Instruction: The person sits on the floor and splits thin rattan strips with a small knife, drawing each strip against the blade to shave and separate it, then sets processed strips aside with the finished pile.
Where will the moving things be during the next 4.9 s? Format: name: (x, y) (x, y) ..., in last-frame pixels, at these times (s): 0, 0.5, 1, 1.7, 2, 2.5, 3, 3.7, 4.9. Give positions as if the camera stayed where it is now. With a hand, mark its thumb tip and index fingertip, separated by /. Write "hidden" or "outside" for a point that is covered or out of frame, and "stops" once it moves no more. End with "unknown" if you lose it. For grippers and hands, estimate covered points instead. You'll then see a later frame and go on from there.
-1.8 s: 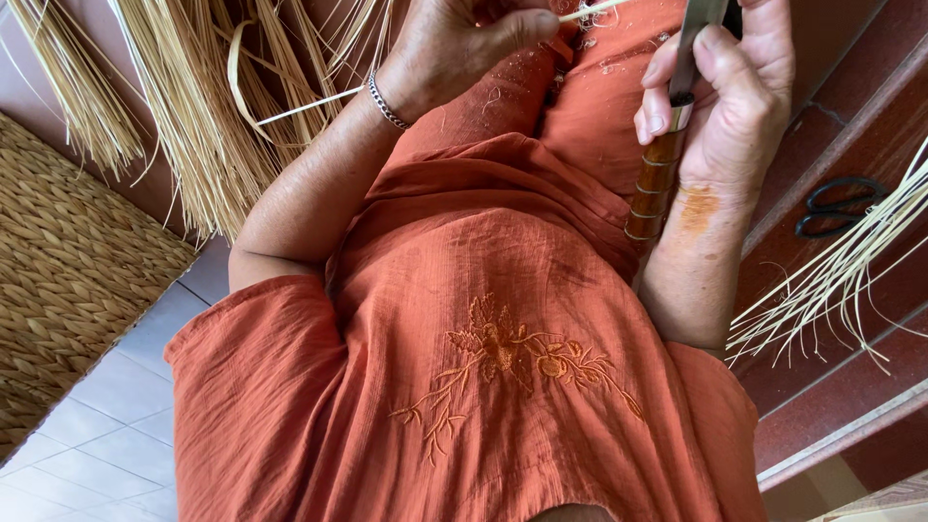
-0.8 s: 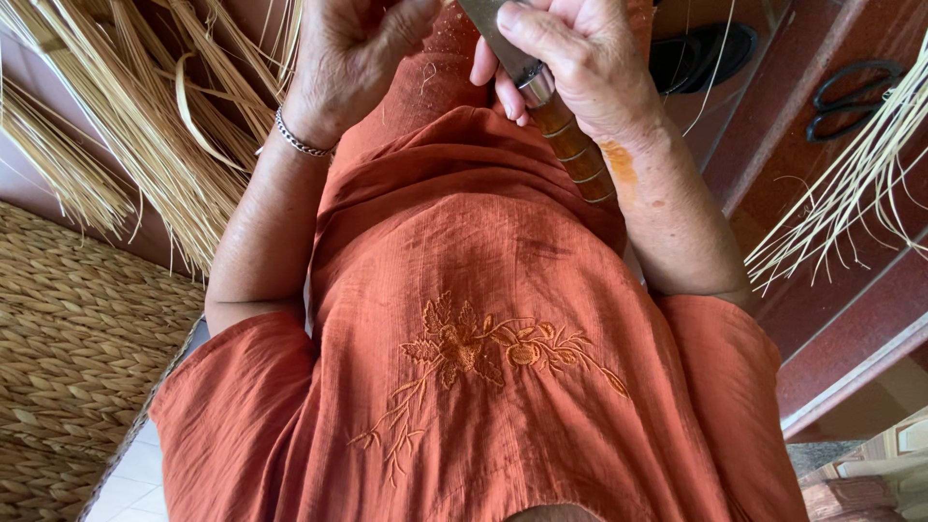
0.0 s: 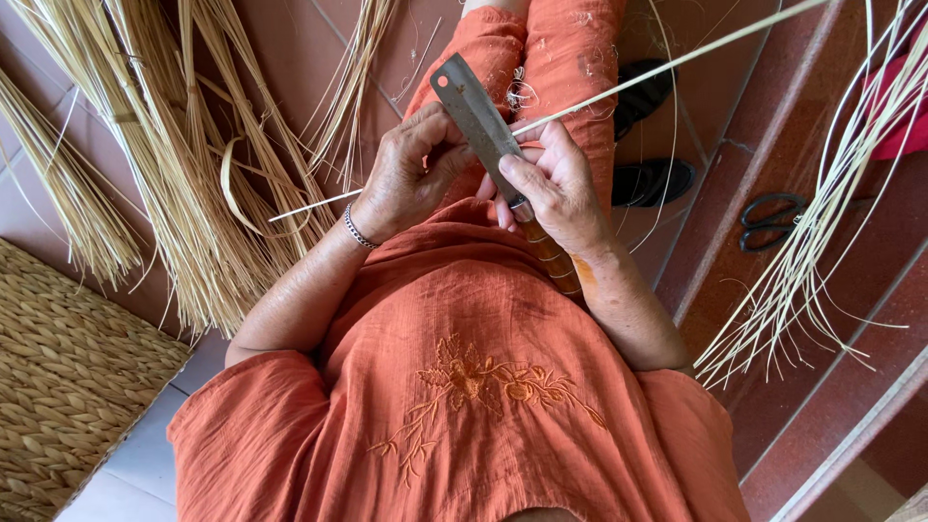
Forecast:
wooden-handled knife: (508, 174) (515, 170) (541, 151) (567, 132) (589, 122) (517, 166) (550, 142) (579, 131) (632, 114)
long pale rattan strip: (551, 117) (540, 118) (533, 123) (523, 123) (519, 121) (513, 133) (482, 146) (443, 166) (386, 131)
left hand: (474, 151)/(460, 150) (469, 167)/(460, 160) (441, 178)/(434, 172) (393, 186)/(384, 184) (365, 188)/(357, 184) (447, 177)/(449, 165) (418, 184)/(420, 179) (386, 198)/(387, 193) (363, 147)/(360, 139)
right hand: (509, 158)/(509, 143) (517, 149)/(521, 141) (542, 133)/(547, 123) (574, 111)/(579, 104) (596, 100)/(599, 94) (522, 138)/(526, 130) (558, 119)/(561, 110) (592, 108)/(595, 98) (663, 92)/(649, 28)

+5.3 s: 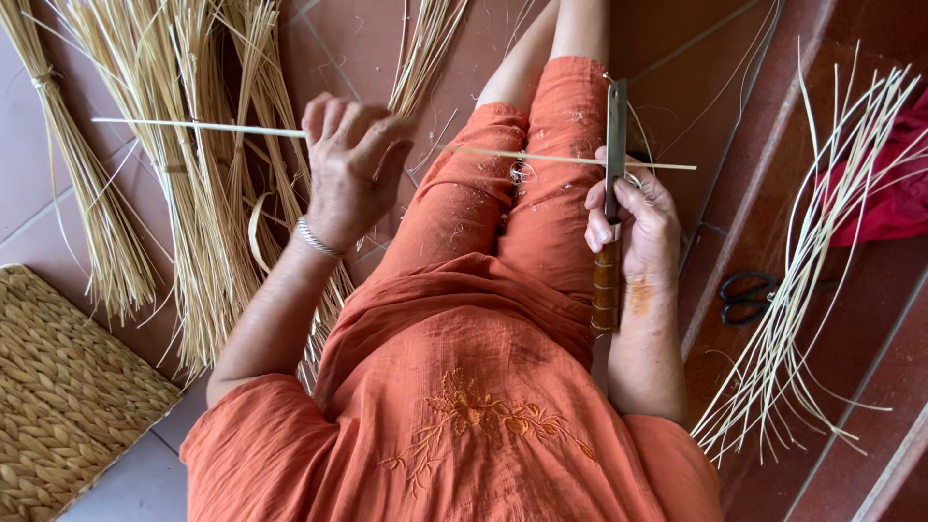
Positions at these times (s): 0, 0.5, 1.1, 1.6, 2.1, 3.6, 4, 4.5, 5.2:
wooden-handled knife: (612, 203) (557, 208) (566, 220) (530, 225) (554, 220) (626, 193) (547, 214) (579, 206) (658, 189)
long pale rattan strip: (394, 142) (377, 77) (650, 62) (663, 122) (647, 142) (582, 177) (545, 187) (548, 188) (528, 199)
left hand: (410, 145)/(406, 133) (494, 133)/(499, 120) (505, 175)/(514, 157) (498, 212)/(504, 197) (475, 225)/(472, 217) (387, 238)/(387, 231) (463, 226)/(463, 218) (433, 235)/(433, 233) (385, 242)/(389, 238)
right hand: (625, 182)/(608, 151) (581, 186)/(563, 153) (572, 209)/(571, 150) (535, 208)/(535, 192) (557, 200)/(560, 193) (634, 175)/(640, 166) (551, 198)/(557, 190) (585, 186)/(591, 176) (670, 172)/(677, 161)

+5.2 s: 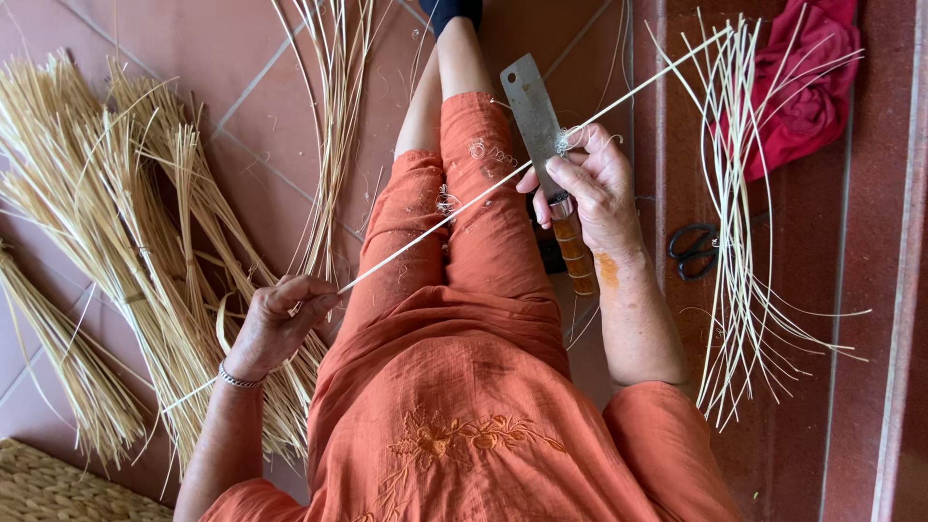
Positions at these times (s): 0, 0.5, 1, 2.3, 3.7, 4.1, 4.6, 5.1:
wooden-handled knife: (552, 174) (603, 153) (666, 115) (458, 241) (535, 180) (566, 163) (620, 135) (641, 121)
long pale rattan strip: (447, 219) (414, 232) (358, 233) (489, 161) (464, 201) (424, 229) (378, 247) (213, 219)
left hand: (333, 301)/(336, 296) (308, 299)/(310, 295) (281, 291)/(284, 284) (420, 230)/(421, 221) (364, 289)/(363, 281) (333, 299)/(335, 293) (306, 300)/(306, 293) (215, 255)/(210, 258)
right hand: (556, 156)/(559, 144) (607, 132)/(612, 122) (678, 93)/(686, 80) (449, 226)/(444, 208) (537, 161)/(537, 147) (567, 144)/(567, 130) (621, 111)/(625, 97) (653, 93)/(649, 58)

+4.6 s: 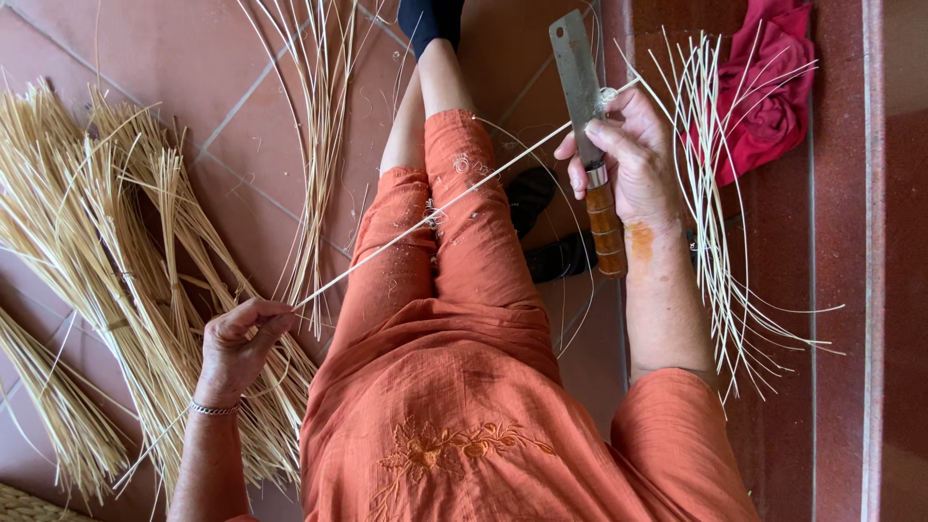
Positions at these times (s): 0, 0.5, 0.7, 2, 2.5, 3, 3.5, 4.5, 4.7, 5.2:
wooden-handled knife: (592, 145) (612, 132) (571, 155) (489, 185) (429, 243) (449, 228) (478, 204) (541, 167) (563, 158) (636, 118)
long pale rattan strip: (362, 262) (195, 241) (221, 232) (451, 149) (450, 169) (462, 168) (453, 191) (392, 237) (375, 246) (304, 227)
left hand: (291, 319)/(291, 311) (197, 277)/(192, 280) (96, 243)/(84, 247) (363, 230)/(359, 223) (385, 241)/(383, 235) (382, 256)/(377, 251) (358, 283)/(357, 276) (303, 310)/(302, 303) (292, 311)/(292, 304) (250, 309)/(249, 305)
right hand: (591, 123)/(594, 109) (621, 105)/(616, 73) (575, 128)/(554, 94) (481, 171)/(464, 128) (422, 225)/(414, 207) (442, 205)/(440, 193) (477, 181)/(476, 171) (541, 145)/(540, 132) (562, 134)/(563, 122) (635, 96)/(634, 73)

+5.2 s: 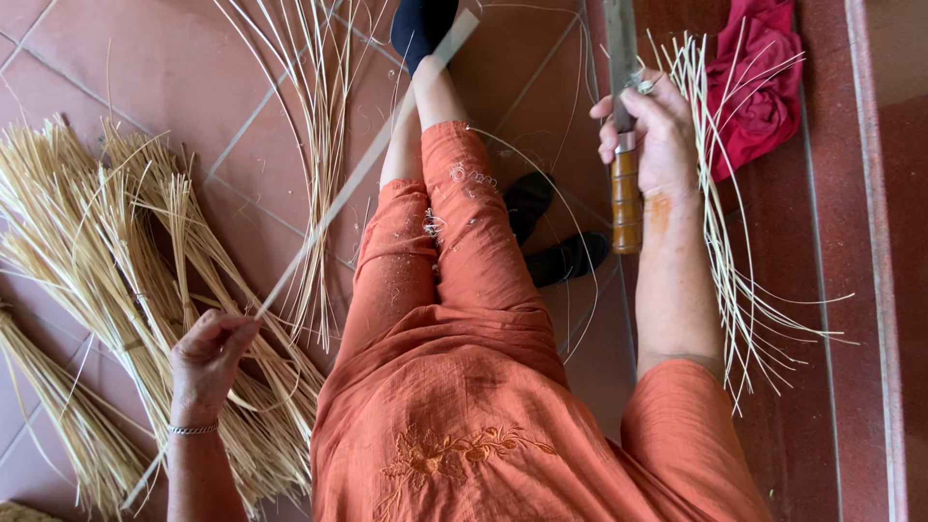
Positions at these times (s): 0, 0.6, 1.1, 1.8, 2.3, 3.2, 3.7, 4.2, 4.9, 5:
wooden-handled knife: (625, 119) (526, 212) (479, 248) (728, 372) (700, 381) (664, 352) (563, 271) (608, 224) (620, 194) (610, 191)
long pale rattan strip: (307, 244) (213, 158) (512, 215) (727, 256) hidden hidden hidden hidden hidden hidden
left hand: (259, 325)/(257, 321) (225, 177)/(214, 181) (269, 74)/(275, 59) (415, 217)/(414, 191) (410, 147)/(408, 152) (438, 202)/(447, 188) (424, 240)/(423, 208) (371, 185)/(368, 166) (397, 252)/(410, 228) (400, 266)/(417, 242)
right hand: (621, 97)/(619, 75) (494, 205)/(492, 182) (451, 257)/(447, 245) (705, 357)/(709, 354) (688, 358)/(690, 359) (639, 338)/(642, 328) (547, 265)/(558, 258) (580, 210)/(583, 205) (570, 192)/(573, 191) (569, 193)/(571, 187)

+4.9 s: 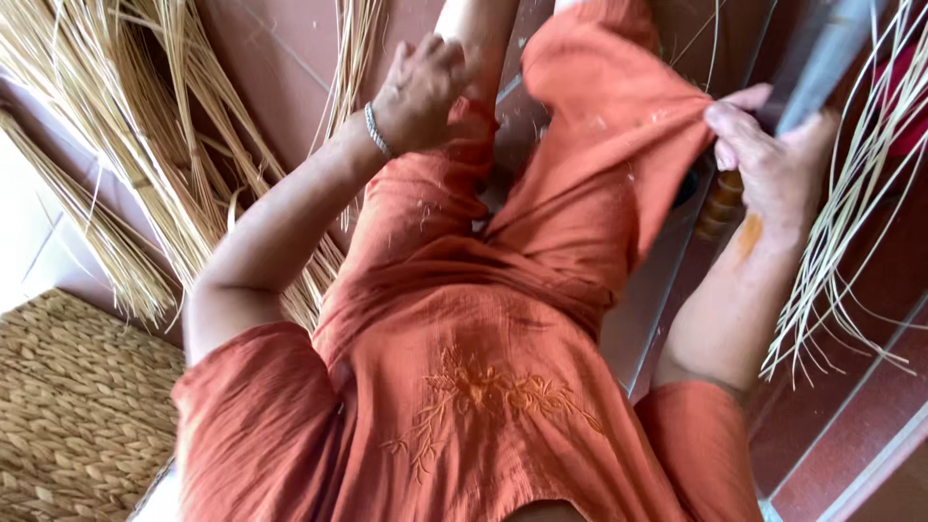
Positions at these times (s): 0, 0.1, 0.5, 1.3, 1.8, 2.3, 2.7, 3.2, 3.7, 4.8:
wooden-handled knife: (783, 128) (772, 119) (779, 120) (657, 141) (587, 182) (580, 165) (558, 159) (502, 163) (484, 168) (508, 164)
thin pale rattan strip: hidden hidden hidden hidden hidden (366, 23) (291, 72) (233, 49) outside (500, 41)
left hand: (458, 122)/(480, 93) (458, 139)/(485, 115) (459, 71)/(461, 45) (462, 55)/(452, 28) (343, 75)/(345, 66) (338, 73)/(335, 64) (278, 76)/(283, 77) (235, 134)/(230, 117) (393, 131)/(395, 114) (417, 161)/(429, 145)
right hand: (713, 103)/(717, 104) (710, 105)/(718, 97) (735, 94)/(751, 72) (668, 105)/(659, 106) (582, 143)/(573, 143) (576, 121)/(566, 126) (551, 119)/(546, 119) (486, 128)/(456, 65) (466, 144)/(446, 56) (490, 138)/(473, 75)

